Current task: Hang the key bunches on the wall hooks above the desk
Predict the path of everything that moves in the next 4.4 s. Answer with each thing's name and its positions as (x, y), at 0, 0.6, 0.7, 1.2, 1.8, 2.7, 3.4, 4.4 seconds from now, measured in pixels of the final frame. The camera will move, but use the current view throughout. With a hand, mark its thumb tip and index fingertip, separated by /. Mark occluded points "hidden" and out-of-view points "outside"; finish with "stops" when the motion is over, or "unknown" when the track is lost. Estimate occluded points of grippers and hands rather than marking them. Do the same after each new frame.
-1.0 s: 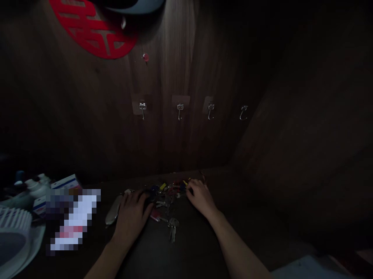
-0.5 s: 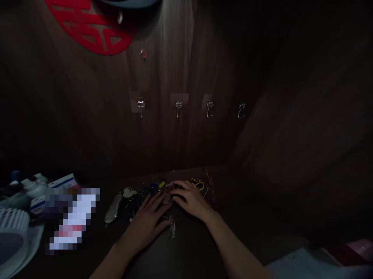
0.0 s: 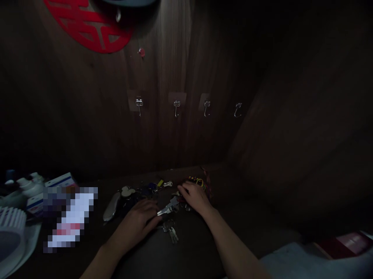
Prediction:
keys with yellow tag: (163, 184) (163, 184) (162, 184) (169, 182) stops
left hand: (160, 217)/(163, 220) (144, 197)/(148, 191) (140, 197)/(146, 189) (142, 204)/(152, 206) (145, 205)/(152, 205) stops
right hand: (179, 186)/(181, 195) (179, 185)/(173, 182) (175, 187)/(168, 181) (174, 185)/(167, 179) (200, 171)/(194, 169) (194, 189)/(191, 186) (193, 190)/(190, 192) (192, 195)/(188, 192)

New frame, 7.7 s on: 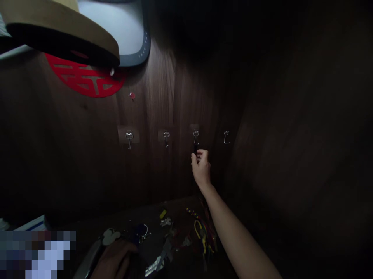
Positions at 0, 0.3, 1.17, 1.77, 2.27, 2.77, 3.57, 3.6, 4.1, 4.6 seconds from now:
small keys on red cord: (185, 240) (185, 240) (185, 240) (185, 240) (187, 244) (187, 233) (165, 258) (164, 258) (159, 245) (155, 243)
right hand: (194, 155)/(196, 152) (193, 168)/(196, 158) (189, 220)/(183, 215) (193, 230)/(185, 230) (188, 235)/(189, 238) (191, 223)/(191, 227) (173, 248)/(166, 255) (172, 250)/(165, 256) (171, 236)/(161, 232) (167, 240)/(165, 242)

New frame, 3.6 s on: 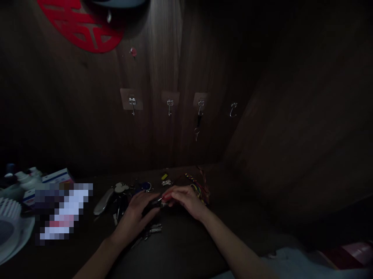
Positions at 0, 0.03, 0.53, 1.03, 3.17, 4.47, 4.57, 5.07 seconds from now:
small keys on red cord: (165, 200) (164, 200) (160, 193) (157, 192) (198, 127) stops
left hand: (157, 209)/(160, 197) (158, 210)/(161, 197) (155, 198)/(156, 189) (153, 198)/(153, 186) (156, 208)/(160, 210) (156, 219)/(161, 218) (156, 217)/(160, 216) (146, 206)/(154, 202)
right hand: (171, 194)/(165, 199) (170, 195)/(164, 199) (170, 188)/(163, 185) (167, 191)/(165, 192) (199, 129)/(197, 121) (209, 172)/(205, 172) (207, 173)/(203, 173) (179, 191)/(174, 189)

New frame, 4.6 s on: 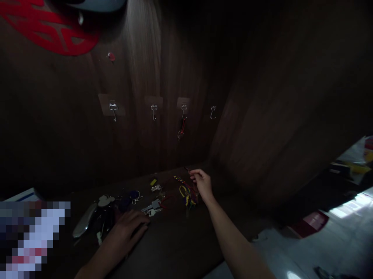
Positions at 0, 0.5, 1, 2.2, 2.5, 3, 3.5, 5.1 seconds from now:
large silver keys on red cord: (154, 207) (154, 207) (156, 208) (158, 191) (158, 194) (162, 206) (158, 203) (184, 127)
left hand: (147, 227)/(151, 225) (135, 217)/(144, 211) (136, 219)/(147, 217) (160, 200)/(163, 195) (157, 196)/(162, 193) (158, 199)/(168, 198) (155, 195)/(158, 211) unknown
right hand: (194, 173)/(190, 174) (169, 195)/(164, 194) (170, 199)/(171, 200) (168, 190)/(163, 176) (166, 185)/(163, 176) (167, 188)/(163, 187) (160, 195)/(162, 198) (187, 115)/(182, 117)

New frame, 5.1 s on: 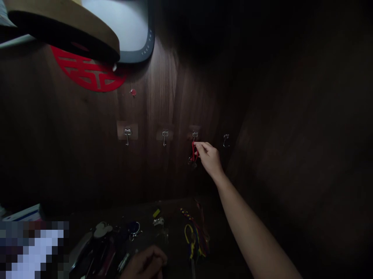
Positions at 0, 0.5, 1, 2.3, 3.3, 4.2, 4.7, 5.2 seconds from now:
large silver keys on red cord: (194, 155) (191, 159) stops
plain silver key bunch: (125, 260) (125, 260) (125, 260) (139, 267) hidden (148, 272) stops
right hand: (197, 144)/(192, 144) (192, 153)/(193, 152) (195, 179)/(194, 176) (188, 229)/(183, 228) (201, 223)/(194, 221) (204, 222)/(196, 223) (193, 230)/(189, 225) (186, 227)/(187, 231)

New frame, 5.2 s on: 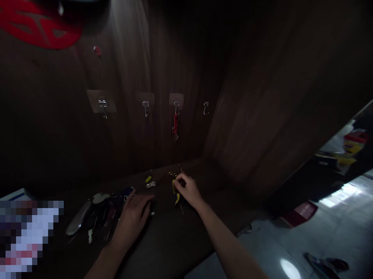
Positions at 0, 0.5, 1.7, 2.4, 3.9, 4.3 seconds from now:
keys with blue fob on yellow cord: (177, 191) (165, 197) (145, 189) (157, 182) (175, 125) (177, 127)
left hand: (149, 204)/(156, 198) (162, 207)/(163, 191) (140, 191)/(148, 188) (143, 193)/(151, 191) (149, 196)/(154, 193) (151, 197)/(155, 194)
right hand: (174, 182)/(175, 184) (163, 188)/(163, 193) (154, 180)/(155, 184) (165, 171)/(161, 174) (175, 120)/(177, 117) (182, 133)/(182, 129)

